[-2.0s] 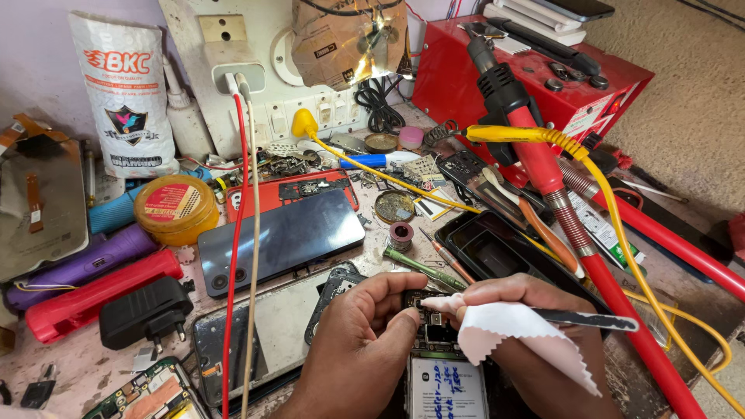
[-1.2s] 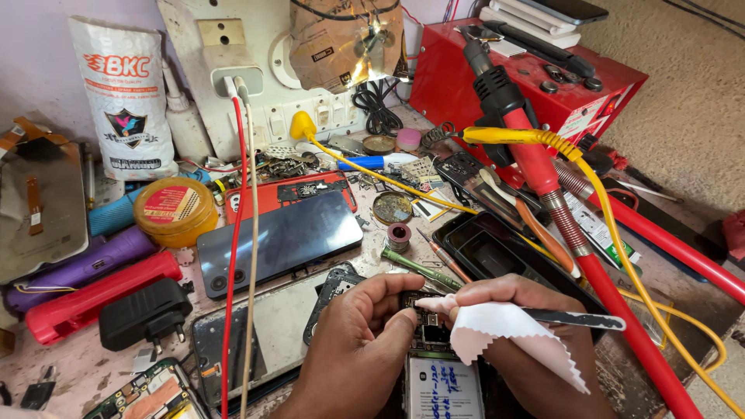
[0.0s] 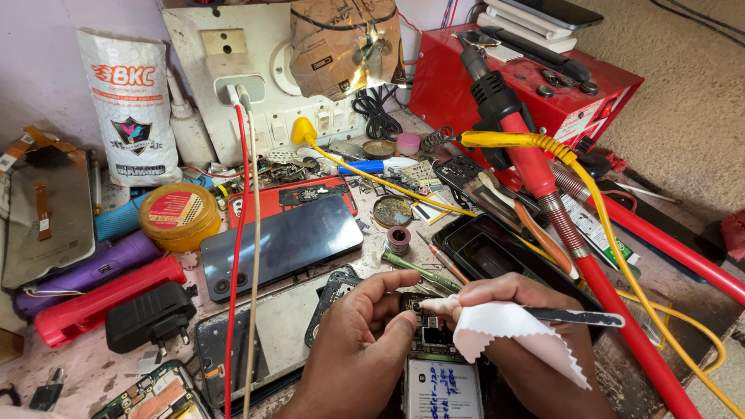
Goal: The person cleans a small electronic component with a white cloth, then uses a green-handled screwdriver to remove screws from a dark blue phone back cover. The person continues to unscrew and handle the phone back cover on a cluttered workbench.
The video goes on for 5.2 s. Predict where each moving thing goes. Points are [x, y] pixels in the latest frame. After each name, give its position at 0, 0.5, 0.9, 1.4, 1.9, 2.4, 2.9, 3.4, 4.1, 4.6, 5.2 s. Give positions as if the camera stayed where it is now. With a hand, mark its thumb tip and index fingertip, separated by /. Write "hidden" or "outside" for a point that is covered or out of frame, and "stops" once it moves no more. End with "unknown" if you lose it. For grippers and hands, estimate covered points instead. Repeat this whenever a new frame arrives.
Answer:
white cleaning cloth: [505, 327] [504, 329] [504, 330] [505, 335] [504, 339] [505, 335] [506, 331] [503, 333] [522, 309] [510, 295] [510, 299]
black metal tweezers: [556, 315] [556, 318] [553, 318] [553, 320] [552, 326] [555, 324] [555, 318] [552, 320] [571, 292] [554, 278] [562, 288]
left hand: [414, 317]/[420, 282] [410, 317]/[415, 272] [412, 315]/[415, 275] [410, 317]/[416, 271] [409, 314]/[413, 268] [410, 317]/[414, 268] [412, 314]/[414, 268] [411, 316]/[414, 265] [412, 317]/[410, 259] [410, 317]/[406, 258] [410, 313]/[402, 253]
right hand: [462, 324]/[460, 309] [464, 324]/[464, 310] [467, 323]/[465, 310] [461, 332]/[460, 318] [463, 338]/[461, 321] [462, 328]/[461, 318] [466, 323]/[463, 309] [458, 325]/[458, 312] [475, 293]/[453, 303] [479, 287]/[453, 286] [467, 298]/[452, 300]

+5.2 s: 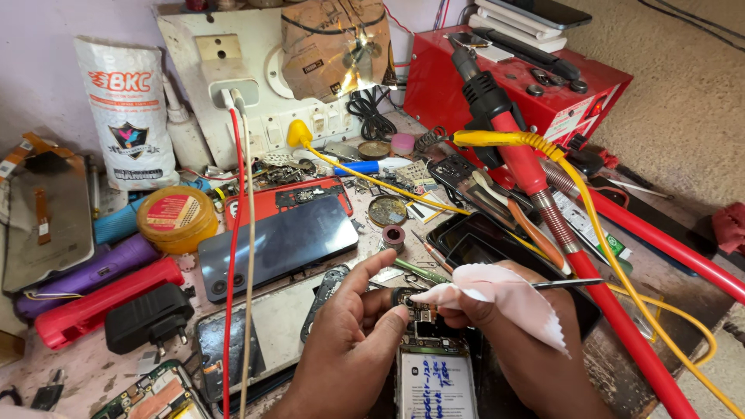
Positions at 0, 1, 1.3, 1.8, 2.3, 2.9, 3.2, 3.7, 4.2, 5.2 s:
white cleaning cloth: [503, 296] [498, 305] [503, 307] [501, 305] [501, 309] [500, 307] [501, 306] [498, 311] [500, 318] [502, 324]
black metal tweezers: [553, 284] [552, 300] [558, 299] [554, 300] [557, 304] [558, 301] [558, 302] [553, 303] [560, 305] [552, 312]
left hand: [406, 312]/[398, 254] [406, 313]/[395, 249] [407, 313]/[394, 251] [407, 314]/[390, 247] [407, 316]/[390, 247] [407, 317]/[390, 248] [408, 314]/[391, 250] [404, 313]/[390, 245] [408, 329]/[389, 250] [402, 327]/[387, 245]
right hand: [461, 296]/[447, 298] [464, 311]/[458, 300] [461, 309]/[457, 303] [459, 310]/[457, 298] [458, 309]/[460, 297] [457, 308]/[457, 301] [457, 311]/[455, 302] [454, 313]/[452, 302] [460, 322]/[462, 313] [464, 331]/[458, 309]

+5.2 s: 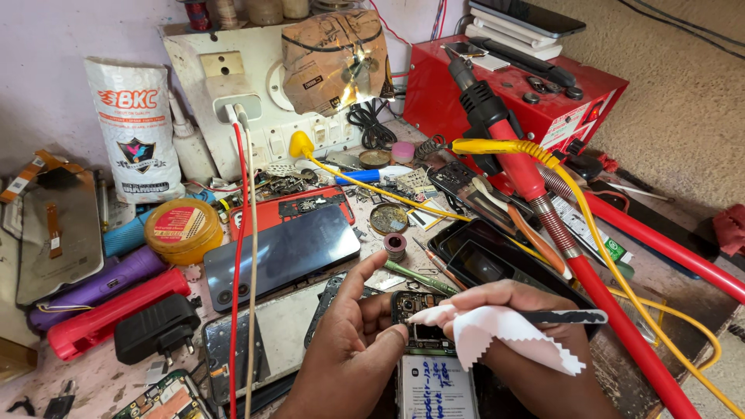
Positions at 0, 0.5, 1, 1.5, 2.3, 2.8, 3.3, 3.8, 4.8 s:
white cleaning cloth: [501, 329] [504, 339] [501, 332] [504, 329] [502, 328] [504, 327] [500, 324] [504, 327] [502, 294]
black metal tweezers: [549, 317] [550, 317] [551, 311] [550, 309] [551, 308] [558, 317] [554, 312] [556, 315] [555, 281]
right hand: [464, 337]/[458, 315] [463, 344]/[466, 329] [468, 341]/[467, 324] [462, 336]/[466, 322] [459, 335]/[463, 324] [476, 326]/[468, 309] [471, 321]/[463, 310] [466, 329]/[462, 313] [462, 298]/[454, 296]

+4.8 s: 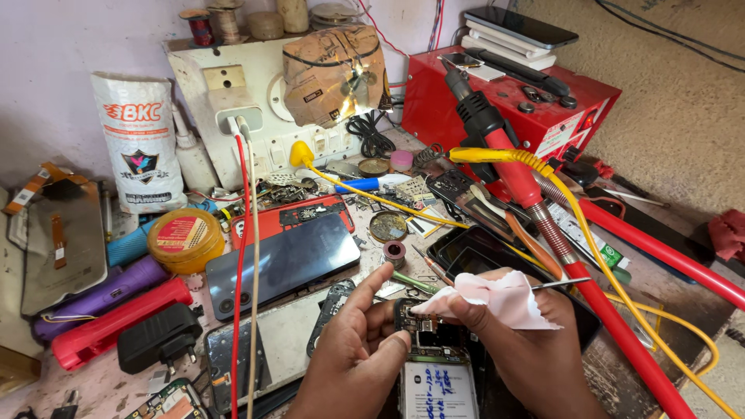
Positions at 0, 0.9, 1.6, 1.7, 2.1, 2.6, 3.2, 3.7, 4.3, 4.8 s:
white cleaning cloth: [498, 298] [495, 299] [496, 305] [493, 303] [494, 302] [495, 301] [496, 303] [498, 303] [496, 312] [496, 323]
black metal tweezers: [549, 285] [547, 288] [547, 291] [545, 289] [547, 290] [547, 289] [549, 291] [553, 291] [552, 297] [551, 307]
right hand: [459, 303]/[451, 301] [462, 303]/[460, 295] [455, 305]/[454, 298] [457, 307]/[457, 297] [459, 309]/[455, 303] [458, 306]/[455, 301] [465, 304]/[459, 298] [468, 304]/[460, 300] [467, 308]/[462, 299] [461, 320]/[455, 304]

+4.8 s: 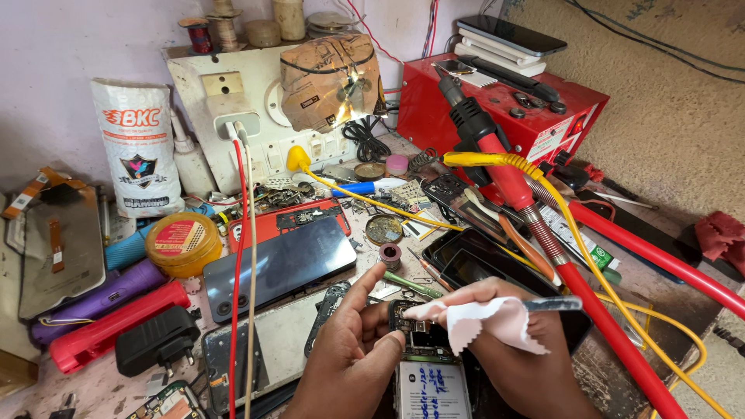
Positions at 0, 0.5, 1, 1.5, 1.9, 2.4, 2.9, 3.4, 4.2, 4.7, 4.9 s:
opened phone with exposed board and white battery: [431, 370] [425, 368] [425, 371] [421, 369] [421, 370] [427, 374] [427, 377] [425, 376] [394, 367] [380, 309] [400, 294]
white cleaning cloth: [487, 321] [483, 350] [487, 348] [479, 346] [477, 340] [479, 332] [481, 333] [478, 332] [531, 319] [483, 283] [510, 269]
black metal tweezers: [540, 305] [535, 330] [539, 332] [531, 327] [527, 316] [528, 307] [529, 309] [528, 307] [569, 278] [488, 240] [517, 226]
left hand: [402, 337]/[382, 266] [398, 334]/[388, 266] [396, 334]/[384, 267] [393, 333]/[378, 267] [392, 333]/[379, 262] [395, 332]/[381, 263] [394, 335]/[381, 265] [394, 333]/[381, 265] [350, 292]/[351, 248] [290, 263]/[280, 240] [274, 276]/[274, 252]
right hand: [453, 319]/[446, 304] [465, 348]/[449, 330] [458, 349]/[449, 334] [456, 350]/[446, 338] [458, 343]/[450, 329] [452, 333]/[442, 322] [458, 337]/[444, 321] [454, 339]/[441, 324] [517, 320]/[500, 301] [466, 302]/[462, 293] [486, 283]/[479, 270]

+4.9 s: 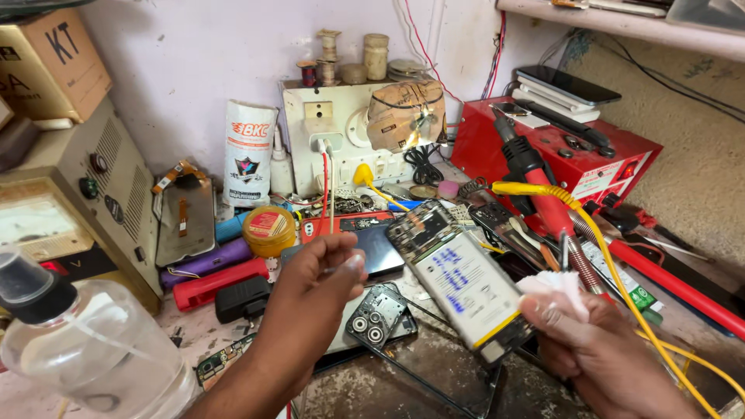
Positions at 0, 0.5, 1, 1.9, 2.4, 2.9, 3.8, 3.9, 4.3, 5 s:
opened phone with exposed board and white battery: [459, 283] [396, 335] [223, 408] [210, 402] [216, 398] [223, 392] [255, 366] stops
white cleaning cloth: [553, 293] [481, 352] [479, 349] hidden hidden hidden [407, 293] [413, 274] [409, 254] [409, 254]
black metal tweezers: [563, 256] [480, 314] [420, 318] [358, 387] outside [397, 403] [521, 350] [525, 361] [526, 379] [526, 379]
black phone back frame with camera cover: [421, 353] [421, 353] [421, 353] [421, 353] [421, 353] [421, 353] [421, 353] [421, 353] [421, 353] [402, 281]
left hand: [357, 261]/[354, 245] [364, 338]/[364, 329] [187, 409]/[193, 386] [163, 414]/[182, 387] outside/[163, 407] unknown
right hand: [529, 302]/[524, 291] [463, 366]/[454, 360] [500, 342]/[473, 324] [425, 406]/[421, 384] outside outside/[365, 400] [522, 358]/[525, 335] [515, 373]/[521, 338] [545, 349]/[568, 333] [528, 402]/[534, 385]

